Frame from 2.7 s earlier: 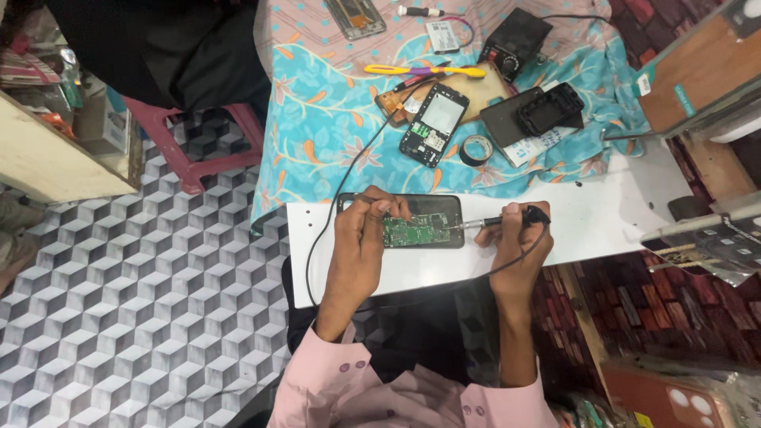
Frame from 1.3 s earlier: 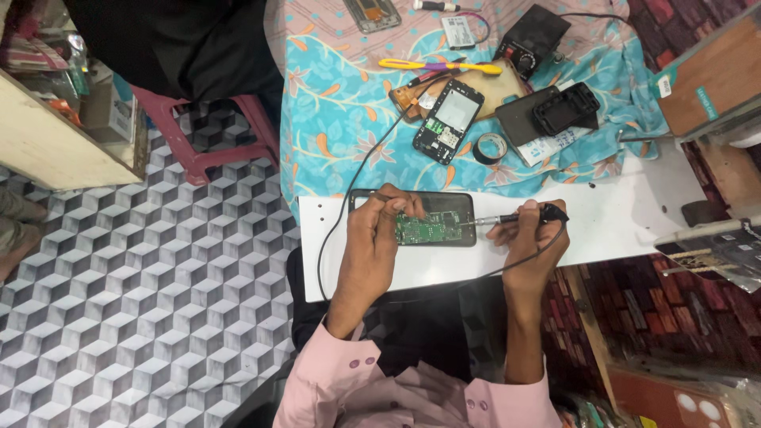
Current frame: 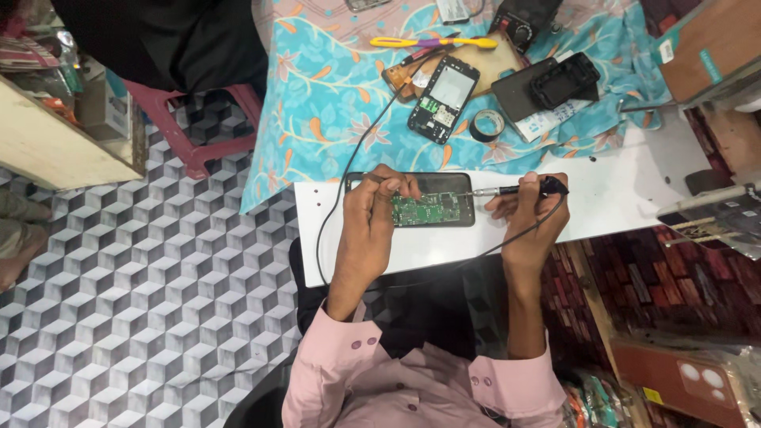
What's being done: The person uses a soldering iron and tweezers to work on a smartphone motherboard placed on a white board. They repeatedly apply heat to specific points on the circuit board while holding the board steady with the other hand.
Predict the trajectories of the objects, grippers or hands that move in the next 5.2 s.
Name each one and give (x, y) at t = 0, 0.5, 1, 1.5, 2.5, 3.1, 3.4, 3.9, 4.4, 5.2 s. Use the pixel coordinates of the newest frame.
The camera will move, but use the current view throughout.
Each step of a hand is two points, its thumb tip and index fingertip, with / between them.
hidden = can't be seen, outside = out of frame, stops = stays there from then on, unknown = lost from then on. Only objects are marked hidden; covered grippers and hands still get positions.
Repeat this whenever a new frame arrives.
thin metal tweezers: (388, 184) (388, 183) (388, 181) (389, 179) (389, 179) (392, 176) (401, 171) (386, 176) stops
right hand: (533, 173)/(524, 185) (530, 173)/(522, 184) (528, 172)/(521, 181) (525, 174)/(517, 186) (516, 175)/(514, 183) (528, 171)/(524, 182) (523, 177)/(520, 183) (532, 176)/(525, 185) stops

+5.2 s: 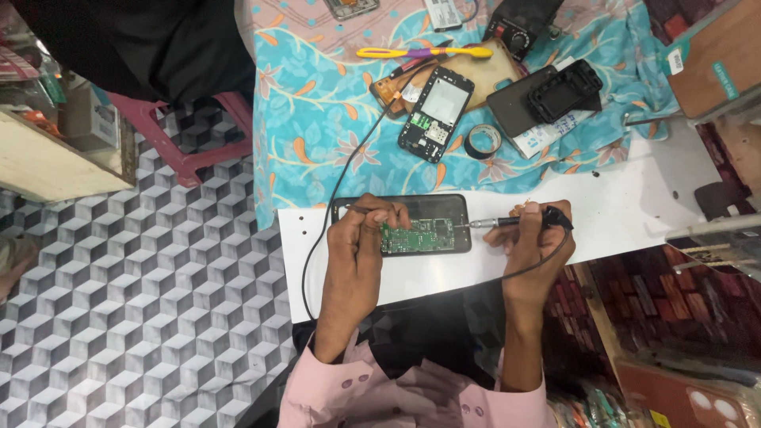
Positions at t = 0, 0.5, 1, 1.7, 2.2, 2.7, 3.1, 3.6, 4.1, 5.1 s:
black-handled soldering iron: (514, 220) (512, 220) (509, 220) (533, 227) (520, 223) (514, 225) (510, 223) (514, 221) (516, 216) (512, 225)
left hand: (380, 208)/(395, 226) (380, 210)/(392, 229) (378, 209)/(392, 228) (384, 215)/(398, 233) (380, 210)/(398, 229) (383, 212)/(398, 231) (381, 207)/(400, 222) (384, 207)/(394, 199) (384, 204)/(401, 220) (387, 203)/(400, 220)
right hand: (533, 205)/(522, 214) (530, 201)/(520, 213) (527, 202)/(517, 216) (552, 207)/(539, 218) (536, 205)/(527, 214) (523, 211)/(528, 214) stops

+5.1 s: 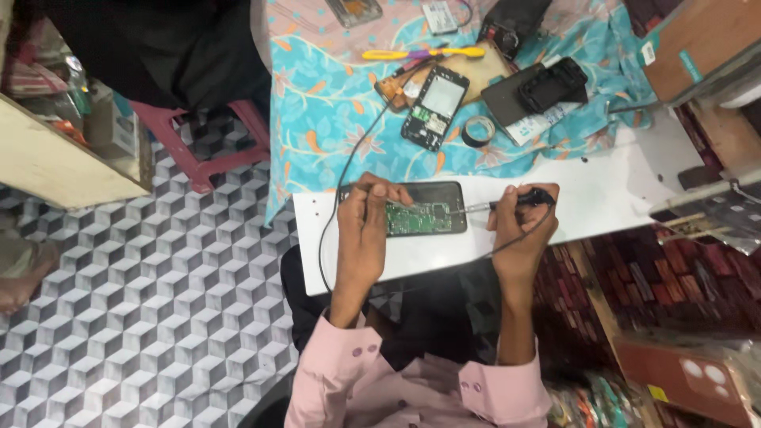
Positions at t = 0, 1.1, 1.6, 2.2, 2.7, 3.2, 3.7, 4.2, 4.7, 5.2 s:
black-handled soldering iron: (499, 204) (502, 203) (502, 200) (497, 200) (496, 191) (506, 191) (513, 189) (513, 189) (500, 193) (496, 194)
right hand: (507, 188)/(516, 194) (515, 185)/(521, 194) (513, 183)/(516, 191) (504, 185)/(513, 191) (500, 177)/(518, 168) (510, 175)/(525, 174) (513, 176)/(534, 175) (512, 176)/(534, 176) (502, 175)/(524, 178) (493, 174)/(514, 180)

